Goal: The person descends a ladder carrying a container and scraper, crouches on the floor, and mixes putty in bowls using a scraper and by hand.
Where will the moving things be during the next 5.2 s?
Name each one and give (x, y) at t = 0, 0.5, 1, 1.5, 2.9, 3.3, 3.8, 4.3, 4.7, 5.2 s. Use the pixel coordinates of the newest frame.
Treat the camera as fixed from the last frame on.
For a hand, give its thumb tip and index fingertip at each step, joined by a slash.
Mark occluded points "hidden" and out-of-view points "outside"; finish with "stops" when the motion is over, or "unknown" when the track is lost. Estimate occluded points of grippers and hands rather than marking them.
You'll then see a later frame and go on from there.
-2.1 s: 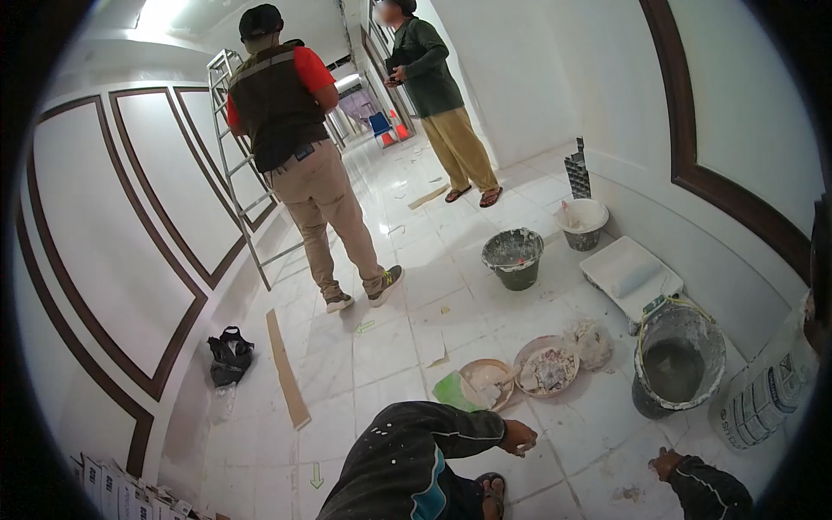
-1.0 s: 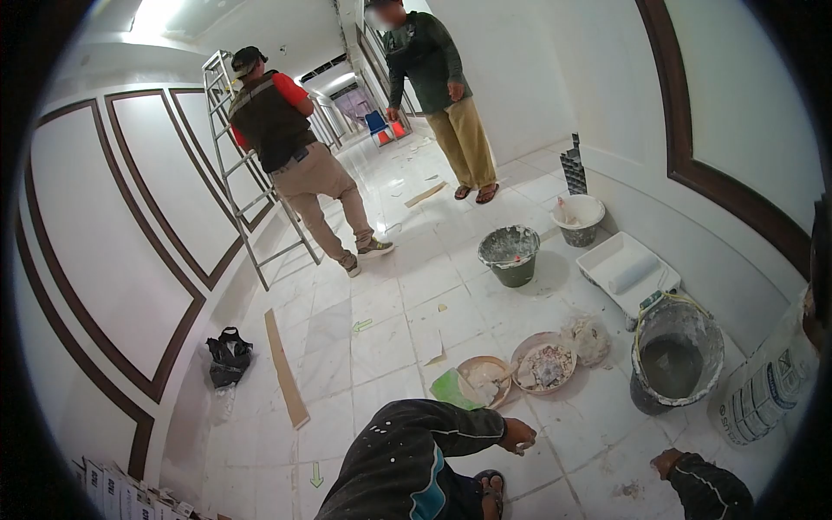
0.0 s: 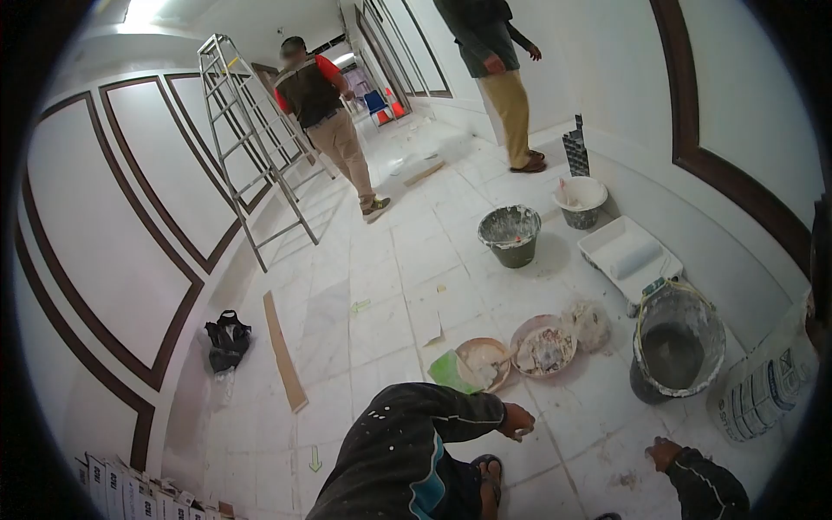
green plastic scraper: (452, 372) (452, 372) (452, 372) (452, 372) (452, 372) (452, 372) (452, 372) (452, 372) (477, 418) (449, 401)
left hand: (516, 443)/(517, 434) (516, 444)/(516, 435) (511, 445)/(512, 436) (504, 446)/(507, 437) (487, 397)/(485, 389) (484, 401)/(485, 391) (502, 417)/(500, 411) (438, 411)/(433, 403) (463, 426)/(458, 424) (437, 399)/(441, 400)
right hand: (656, 464)/(647, 456) (659, 461)/(650, 455) (655, 462)/(647, 448) (657, 463)/(648, 451) (650, 470)/(644, 461) (655, 477)/(652, 470) (652, 479)/(648, 470) (602, 430)/(596, 420) (542, 381)/(533, 372) (505, 379)/(497, 378)

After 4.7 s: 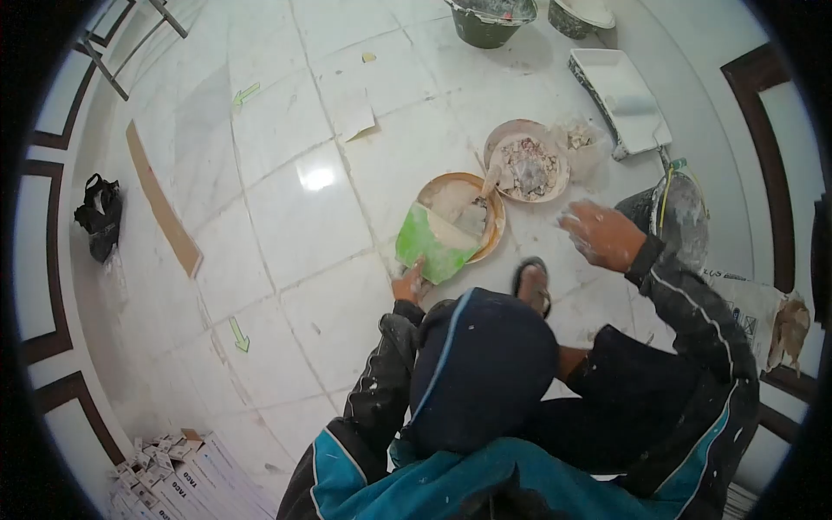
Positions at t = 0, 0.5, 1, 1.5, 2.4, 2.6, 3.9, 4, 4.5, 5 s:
green plastic scraper: (433, 243) (410, 233) (404, 227) (414, 224) (436, 242) (424, 233) (414, 221) (417, 221) (410, 227) (414, 230)
wooden-handled putty knife: (482, 196) (478, 199) (500, 216) (491, 241) (514, 223) (505, 251) (469, 233) (468, 232) (505, 212) (492, 240)
left hand: (425, 264)/(413, 256) (406, 242)/(403, 235) (403, 237)/(398, 230) (415, 234)/(404, 225) (434, 252)/(426, 238) (422, 241)/(412, 226) (432, 238)/(426, 231) (434, 239)/(428, 233) (420, 243)/(412, 235) (408, 240)/(400, 223)
right hand: (579, 243)/(566, 226) (490, 206)/(477, 201) (512, 235)/(503, 221) (506, 261)/(497, 245) (521, 238)/(516, 227) (518, 270)/(509, 252) (480, 250)/(473, 237) (479, 248)/(471, 237) (510, 227)/(501, 216) (519, 266)/(502, 246)

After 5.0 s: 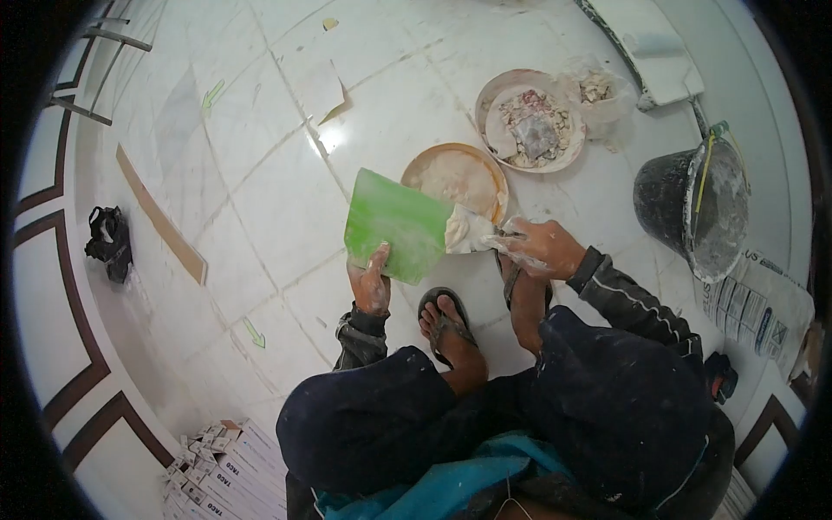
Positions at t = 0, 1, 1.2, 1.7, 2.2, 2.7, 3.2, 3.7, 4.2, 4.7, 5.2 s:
green plastic scraper: (395, 225) (444, 256) (422, 237) (363, 218) (396, 220) (397, 227) (433, 243) (419, 210) (394, 218) (413, 221) (387, 215)
wooden-handled putty knife: (485, 234) (455, 199) (485, 169) (480, 223) (451, 225) (476, 208) (464, 198) (498, 161) (493, 172) (462, 203) (476, 204)
left hand: (382, 247)/(374, 225) (420, 265)/(427, 255) (398, 257)/(404, 247) (351, 251)/(350, 229) (406, 256)/(406, 248) (388, 251)/(388, 239) (424, 272)/(420, 240) (430, 257)/(422, 212) (413, 252)/(412, 232) (419, 248)/(420, 233) (406, 245)/(403, 229)
right hand: (521, 260)/(499, 239) (469, 221)/(457, 196) (496, 190)/(488, 167) (496, 243)/(488, 218) (464, 243)/(461, 222) (500, 226)/(489, 207) (485, 221)/(478, 193) (477, 204)/(499, 152) (494, 204)/(494, 169) (479, 228)/(466, 209) (493, 221)/(482, 201)

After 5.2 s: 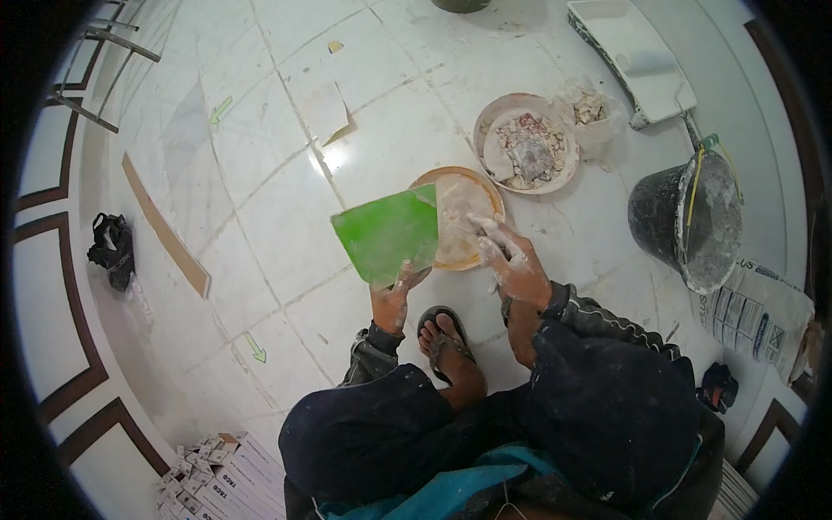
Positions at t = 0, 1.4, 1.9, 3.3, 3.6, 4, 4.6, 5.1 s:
green plastic scraper: (389, 235) (439, 260) (383, 248) (383, 233) (446, 279) (337, 238) (365, 229) (388, 137)
wooden-handled putty knife: (473, 225) (477, 204) (487, 242) (479, 250) (477, 211) (504, 205) (494, 225) (516, 227)
left hand: (406, 264)/(403, 249) (429, 296)/(429, 278) (367, 262)/(362, 242) (379, 268)/(399, 246) (425, 306)/(450, 295) (329, 256)/(325, 243) (363, 251)/(356, 236) (372, 174)/(370, 163)
right hand: (490, 241)/(479, 222) (501, 232)/(485, 203) (516, 262)/(500, 241) (505, 273)/(495, 256) (491, 234)/(481, 210) (517, 225)/(516, 190) (503, 236)/(506, 204) (520, 246)/(526, 210)

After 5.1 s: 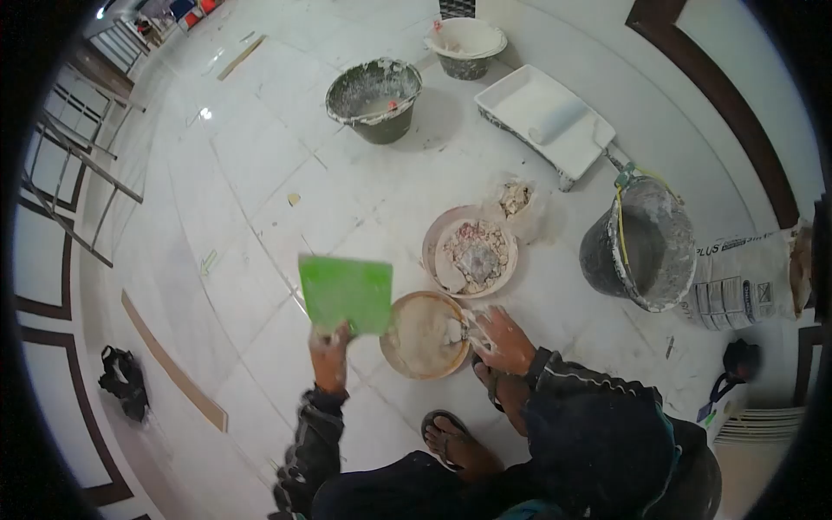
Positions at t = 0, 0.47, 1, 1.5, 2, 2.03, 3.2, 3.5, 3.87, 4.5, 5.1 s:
green plastic scraper: (346, 292) (376, 76) (364, 114) hidden hidden hidden hidden hidden hidden hidden hidden
putty-crusted maroon scraper: (471, 244) (471, 244) (471, 244) (471, 244) (471, 244) (471, 244) (471, 244) (471, 244) (471, 244) (467, 254) (483, 264)
small gray metal scraper: (477, 264) (477, 264) (477, 264) (477, 264) (477, 264) (477, 264) (482, 257) (481, 239) (489, 241) (481, 270) (481, 270)
left hand: (342, 322)/(340, 312) (351, 100)/(350, 96) (323, 345)/(325, 342) (310, 426)/(318, 424) (312, 421)/(311, 416) (305, 420)/(305, 414) (366, 414)/(367, 404) (377, 418)/(381, 408) (377, 416)/(380, 406) (379, 412)/(385, 401) (383, 414)/(388, 405)
right hand: (479, 345)/(476, 314) (510, 349)/(508, 317) (507, 346)/(508, 327) (477, 348)/(475, 338) (517, 299)/(516, 285) (518, 293)/(519, 279) (503, 274)/(495, 267) (493, 247)/(473, 229) (495, 246)/(475, 224) (482, 250)/(469, 229) (483, 252)/(464, 231)

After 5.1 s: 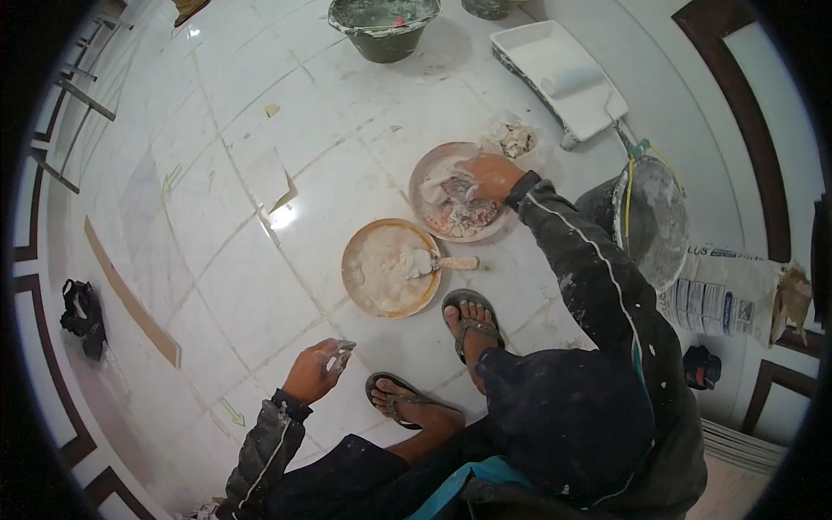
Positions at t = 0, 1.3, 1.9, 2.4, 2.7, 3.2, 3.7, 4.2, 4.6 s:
putty-crusted maroon scraper: (468, 204) (451, 214) (468, 188) (516, 116) (503, 154) (587, 239) (560, 247) (571, 253) (575, 246)
small gray metal scraper: (466, 210) (466, 210) (466, 210) (466, 210) (466, 210) (473, 196) (443, 166) (538, 278) (529, 270)
left hand: (345, 357)/(351, 347) (330, 328)/(336, 315) (447, 218)/(452, 202) (447, 216)/(456, 201) (477, 224)/(475, 196) (476, 213)/(469, 180) (462, 174)/(459, 155) (534, 282)/(539, 261) (515, 275)/(526, 254)
right hand: (475, 190)/(459, 164) (471, 234)/(469, 199) (477, 202)/(472, 181) (530, 171)/(549, 141) (525, 189)/(531, 164) (598, 266)/(606, 250) (571, 273)/(579, 256) (590, 272)/(598, 256) (532, 219)/(537, 194)

